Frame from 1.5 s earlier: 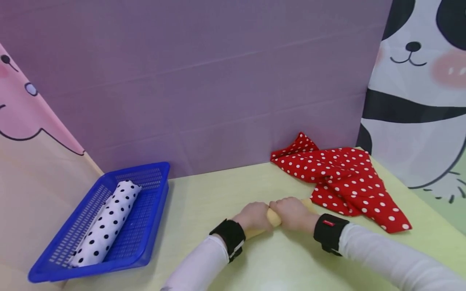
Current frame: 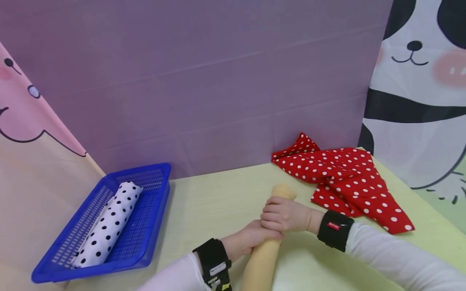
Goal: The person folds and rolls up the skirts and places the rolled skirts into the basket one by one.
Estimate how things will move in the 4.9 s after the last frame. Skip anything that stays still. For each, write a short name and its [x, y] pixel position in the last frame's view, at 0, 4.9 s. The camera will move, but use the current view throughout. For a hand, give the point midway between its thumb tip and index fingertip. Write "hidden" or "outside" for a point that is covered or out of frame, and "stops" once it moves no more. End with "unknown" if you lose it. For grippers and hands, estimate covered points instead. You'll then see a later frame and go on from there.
right hand: [263, 221] [147, 232]

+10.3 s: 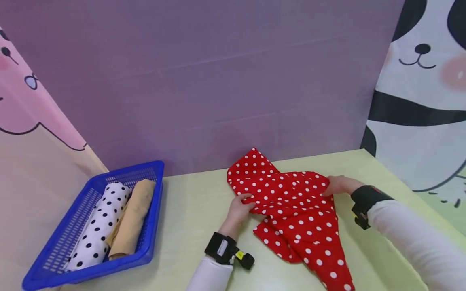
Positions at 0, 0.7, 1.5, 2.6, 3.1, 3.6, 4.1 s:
red skirt with white polka dots: [291, 209] [292, 205] [265, 221] [244, 203] [247, 196] [252, 193] [254, 178]
left hand: [254, 198] [255, 198] [269, 193] [205, 170] [196, 168] [200, 171] [191, 145]
right hand: [325, 189] [310, 168] [273, 203] [287, 209] [306, 182] [313, 173] [321, 139]

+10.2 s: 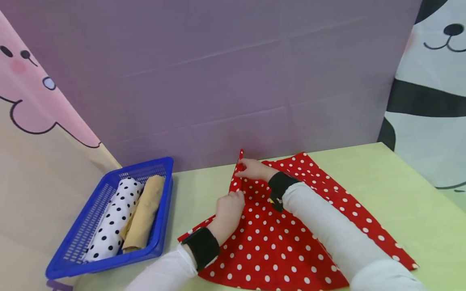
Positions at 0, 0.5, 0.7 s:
left hand: [237, 207] [232, 230] unknown
right hand: [237, 169] [247, 169] unknown

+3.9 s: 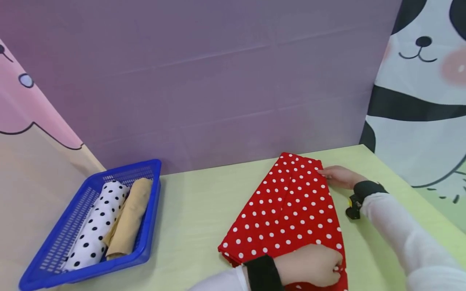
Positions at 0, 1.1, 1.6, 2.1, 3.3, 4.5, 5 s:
red skirt with white polka dots: [291, 220] [293, 220] [292, 221] [294, 221] [295, 223] [302, 215] [304, 214]
left hand: [337, 279] outside unknown
right hand: [316, 172] [319, 173] [320, 173] [320, 169] [287, 183] [267, 195] [278, 206]

